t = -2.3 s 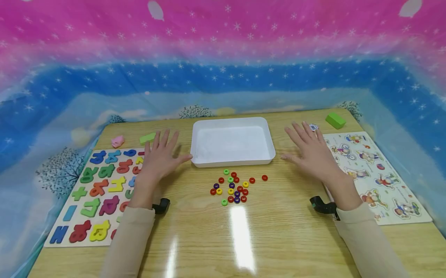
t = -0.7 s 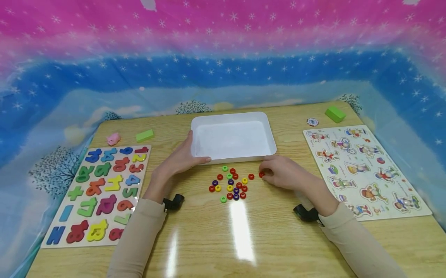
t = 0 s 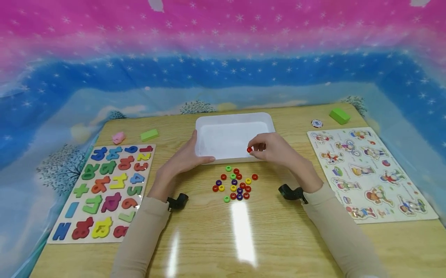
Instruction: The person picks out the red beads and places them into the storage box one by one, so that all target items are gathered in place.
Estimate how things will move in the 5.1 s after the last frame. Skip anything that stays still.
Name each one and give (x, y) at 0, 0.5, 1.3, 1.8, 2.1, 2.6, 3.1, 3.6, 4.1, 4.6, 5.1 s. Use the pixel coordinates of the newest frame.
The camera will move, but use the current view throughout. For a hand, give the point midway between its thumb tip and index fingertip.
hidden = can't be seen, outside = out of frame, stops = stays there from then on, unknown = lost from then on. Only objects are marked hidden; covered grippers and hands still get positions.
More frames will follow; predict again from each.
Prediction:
red bead: (255, 177) (255, 177) (255, 177) (254, 178) (254, 177) (251, 151) (249, 140) stops
right hand: (251, 152) (246, 145) (252, 167) (253, 181) (252, 181) (250, 153) (248, 143) (247, 142) (248, 171) (247, 190) (246, 190)

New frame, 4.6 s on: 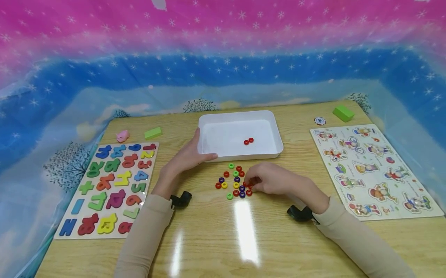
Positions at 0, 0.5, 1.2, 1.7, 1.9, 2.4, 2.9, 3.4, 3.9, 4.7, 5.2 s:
red bead: (249, 186) (247, 184) (253, 144) (258, 137) stops
red bead: (242, 174) (242, 174) (242, 174) (242, 174) (242, 174) (242, 174) (242, 174) (241, 173) (242, 160) (239, 138) (240, 141)
right hand: (249, 187) (248, 187) (252, 148) (256, 139) (256, 139) (249, 155) (241, 176) (239, 177) (240, 163) (239, 141) (237, 148)

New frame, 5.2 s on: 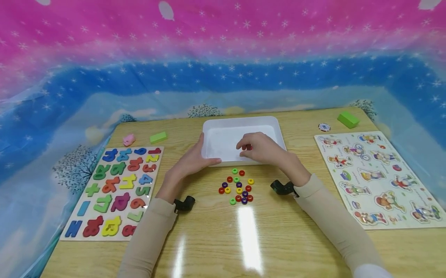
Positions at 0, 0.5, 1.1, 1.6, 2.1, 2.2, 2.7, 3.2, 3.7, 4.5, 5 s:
red bead: (242, 173) (242, 173) (242, 173) (243, 172) (246, 144) (249, 139) stops
red bead: (248, 188) (248, 188) (248, 188) (248, 188) (248, 188) (248, 188) (248, 188) (248, 188) (247, 187) (245, 165) (253, 135)
right hand: (240, 153) (240, 174) (241, 179) (244, 177) (247, 147) (249, 142) (250, 141) (246, 163) (247, 190) (244, 169) (251, 139)

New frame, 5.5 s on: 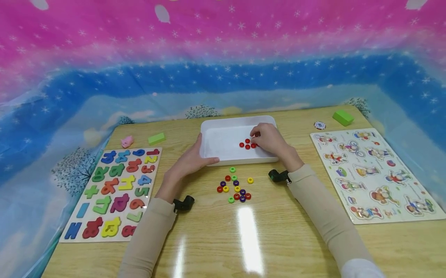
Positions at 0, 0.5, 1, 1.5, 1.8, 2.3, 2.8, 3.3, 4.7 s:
red bead: (248, 196) (248, 196) (248, 196) (247, 195) (247, 190) (242, 153) (238, 137) stops
right hand: (252, 138) (248, 149) (247, 185) (246, 200) (245, 193) (240, 157) (236, 139) (236, 141) (236, 199)

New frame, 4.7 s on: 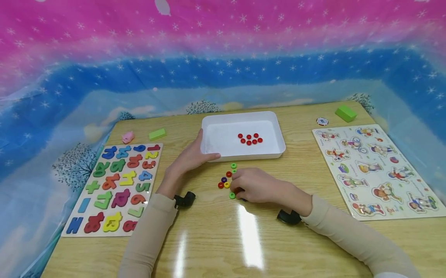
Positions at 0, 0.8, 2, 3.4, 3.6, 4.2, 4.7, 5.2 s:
red bead: (236, 192) (245, 156) (252, 147) stops
red bead: (229, 175) (229, 175) (229, 175) (228, 171) (231, 163) (235, 141) stops
right hand: (237, 196) (244, 160) (244, 152) (228, 175) (230, 167) (235, 144) (234, 143) (227, 166)

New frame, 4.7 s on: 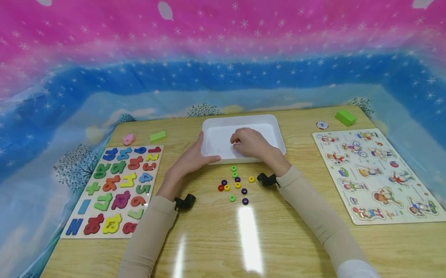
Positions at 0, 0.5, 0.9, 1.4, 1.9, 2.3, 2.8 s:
red bead: (221, 188) (221, 188) (221, 188) (219, 187) (220, 174) (228, 146) (231, 138)
right hand: (235, 145) (227, 168) (220, 187) (219, 190) (220, 177) (228, 150) (231, 140)

